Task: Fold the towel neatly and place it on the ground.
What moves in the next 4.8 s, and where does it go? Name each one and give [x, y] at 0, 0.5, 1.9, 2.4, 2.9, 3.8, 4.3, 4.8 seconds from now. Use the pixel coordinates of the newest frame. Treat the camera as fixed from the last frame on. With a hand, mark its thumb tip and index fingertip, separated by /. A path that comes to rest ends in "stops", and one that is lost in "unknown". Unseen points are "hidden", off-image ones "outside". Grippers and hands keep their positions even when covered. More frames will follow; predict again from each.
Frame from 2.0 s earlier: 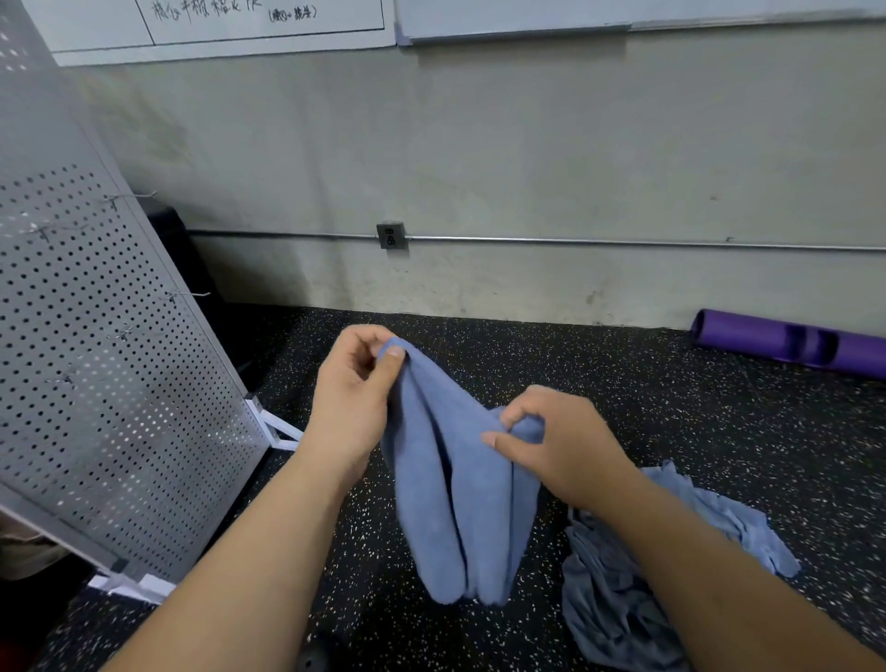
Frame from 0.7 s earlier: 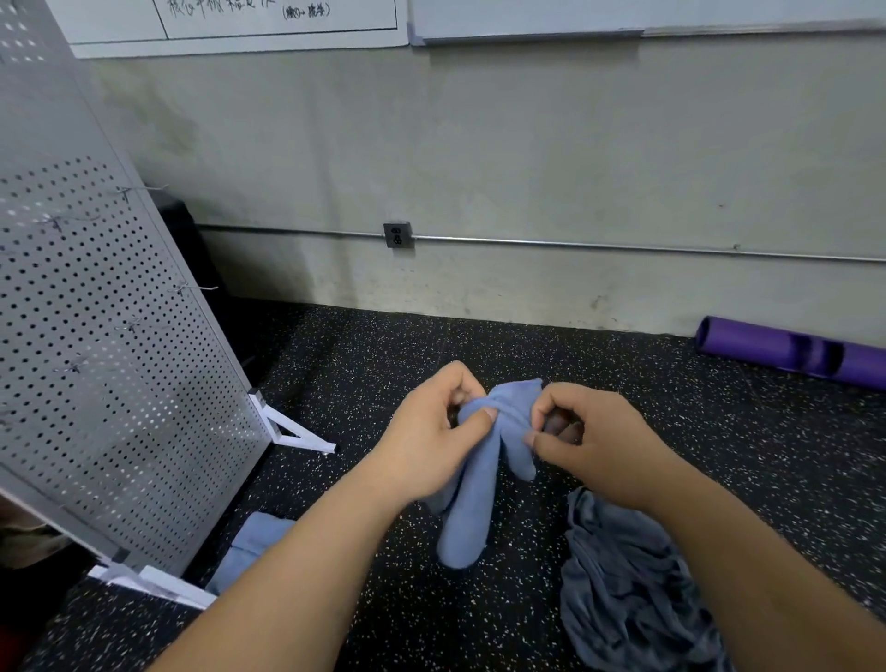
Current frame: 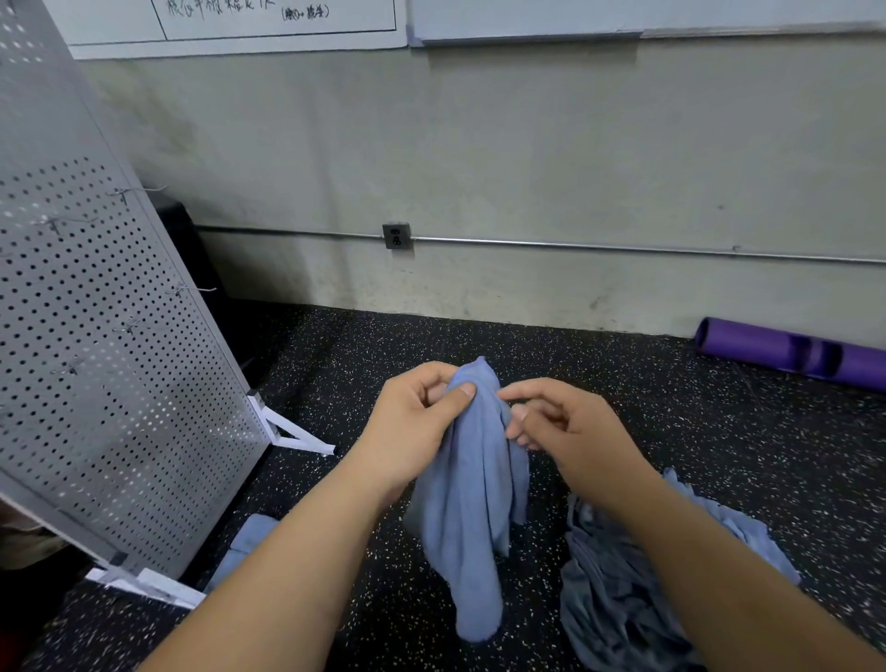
blue towel: [473, 485] [481, 469] [501, 480] [516, 514] [505, 482] [505, 509] [495, 479] [498, 501]
left hand: [464, 388]/[472, 390] [466, 388]/[471, 389] [470, 389]/[479, 396] [494, 390]/[504, 396] [508, 393]/[519, 391] [495, 402]/[497, 397] [487, 402]/[505, 385] [477, 381]/[478, 377]
right hand: [517, 412]/[501, 398] [505, 427]/[503, 407] [533, 410]/[528, 384] [524, 408]/[522, 396] [528, 402]/[523, 378] [516, 409]/[505, 395] [521, 411]/[515, 386] [520, 448]/[526, 429]

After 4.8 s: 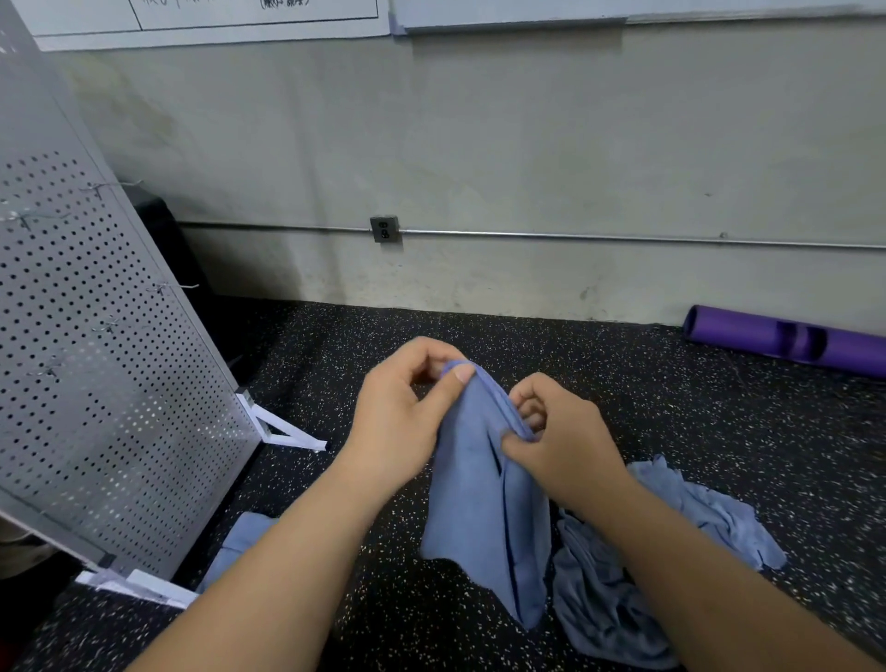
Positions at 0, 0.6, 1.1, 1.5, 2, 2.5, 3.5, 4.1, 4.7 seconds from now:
blue towel: [485, 492] [426, 419] [440, 435] [418, 426] [472, 423] [503, 411] [498, 400] [510, 402] [511, 421]
left hand: [462, 372]/[463, 368] [324, 321]/[328, 321] [313, 333]/[317, 338] [306, 333]/[311, 337] [330, 339]/[335, 340] [363, 349]/[362, 344] [347, 340]/[344, 337] [363, 348]/[362, 347] [369, 349]/[367, 350]
right hand: [507, 439]/[513, 419] [564, 433]/[545, 424] [577, 409]/[566, 415] [562, 433]/[570, 428] [615, 364]/[621, 347] [653, 342]/[656, 344] [653, 338]/[655, 314] [661, 341]/[662, 333] [659, 344]/[658, 343]

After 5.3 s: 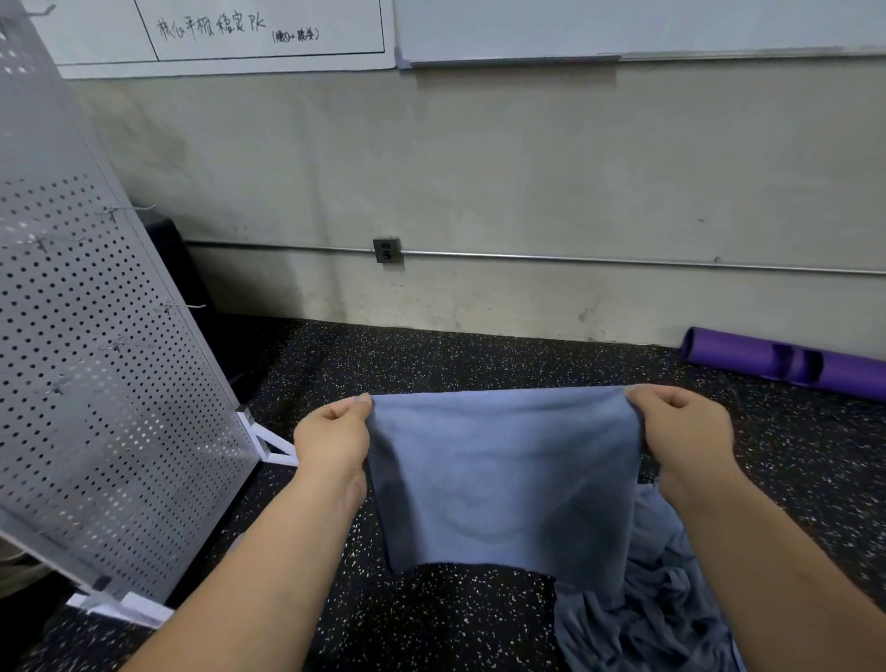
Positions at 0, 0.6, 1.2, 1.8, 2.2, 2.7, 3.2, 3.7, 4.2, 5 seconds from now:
blue towel: [507, 481] [503, 482] [496, 497] [491, 521] [488, 506] [504, 499] [531, 455] [510, 475] [491, 449] [475, 448]
left hand: [369, 395]/[370, 401] [426, 400]/[425, 405] [485, 431]/[487, 429] [485, 430]/[488, 427] [479, 430]/[504, 436] [460, 441]/[474, 419] [488, 458]/[480, 449] [453, 414]/[452, 409] [432, 397]/[428, 371] [425, 385]/[428, 357]
right hand: [632, 392]/[627, 393] [579, 396]/[578, 395] [505, 428]/[504, 422] [502, 433]/[497, 422] [490, 446]/[494, 421] [514, 423]/[513, 410] [558, 391]/[557, 377] [576, 399]/[577, 389] [565, 398]/[565, 389] [562, 395]/[561, 391]

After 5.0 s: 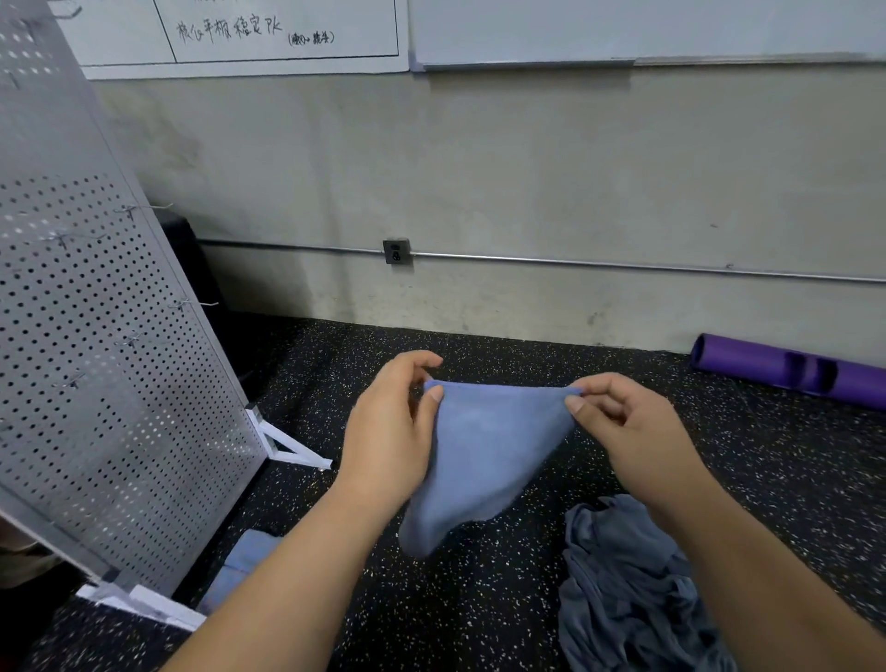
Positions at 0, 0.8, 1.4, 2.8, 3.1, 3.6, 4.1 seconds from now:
blue towel: [485, 450] [508, 445] [499, 456] [478, 448] [456, 432] [441, 422] [444, 424]
left hand: [436, 386]/[439, 358] [445, 398]/[444, 375] [435, 392]/[435, 373] [430, 387]/[434, 371] [374, 356]/[375, 344] [352, 349]/[351, 338] [358, 349]/[359, 338]
right hand: [572, 399]/[571, 395] [583, 395]/[582, 390] [571, 399]/[572, 390] [519, 476]/[524, 465] [532, 451]/[540, 432] [547, 472]/[554, 456] [550, 465]/[548, 453]

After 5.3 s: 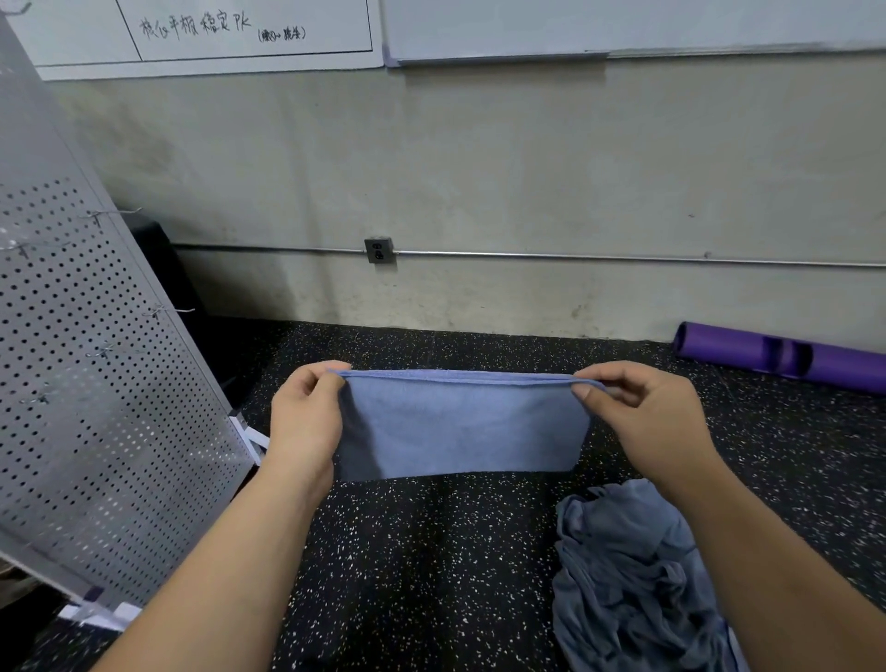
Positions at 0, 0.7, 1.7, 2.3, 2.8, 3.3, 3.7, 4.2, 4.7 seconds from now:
blue towel: [461, 424] [453, 415] [448, 430] [450, 435] [450, 435] [463, 416] [479, 410] [503, 418] [487, 394]
left hand: [335, 380]/[350, 369] [322, 371]/[331, 357] [323, 367]/[336, 355] [330, 366]/[343, 355] [328, 367]/[342, 357] [339, 364]/[342, 345] [346, 365]/[348, 358] [355, 352]/[355, 348] [348, 359]/[355, 364]
right hand: [579, 391]/[579, 377] [580, 397]/[575, 393] [569, 441]/[570, 418] [567, 454]/[559, 441] [561, 460]/[574, 443] [582, 423]/[587, 398] [608, 373]/[597, 376] [641, 350]/[640, 351] [617, 366]/[611, 366]

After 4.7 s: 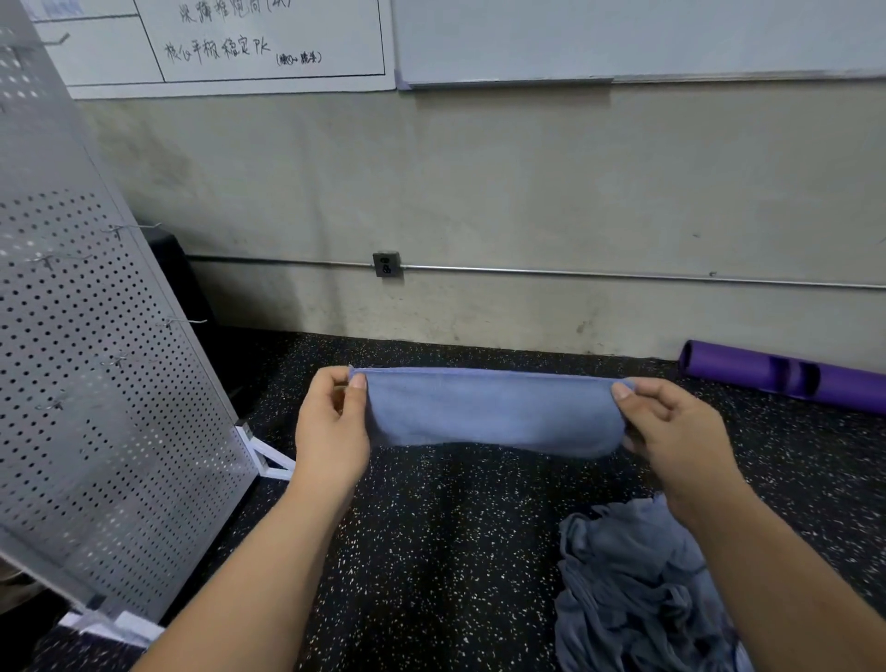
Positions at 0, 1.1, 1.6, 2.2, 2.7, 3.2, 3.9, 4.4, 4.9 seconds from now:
blue towel: [491, 410] [497, 453] [492, 461] [500, 483] [502, 513] [504, 464] [497, 467] [495, 460] [495, 447]
left hand: [356, 373]/[362, 378] [367, 390]/[366, 379] [396, 445]/[397, 403] [392, 464]/[403, 449] [393, 477]/[399, 439] [389, 469]/[393, 421] [381, 472]/[387, 434] [377, 440]/[384, 445] [369, 416]/[377, 434]
right hand: [620, 385]/[614, 385] [623, 403]/[597, 405] [590, 461]/[574, 415] [603, 464]/[585, 415] [610, 512]/[581, 468] [615, 474]/[599, 419] [605, 476]/[596, 425] [609, 453]/[600, 450] [616, 419]/[603, 435]

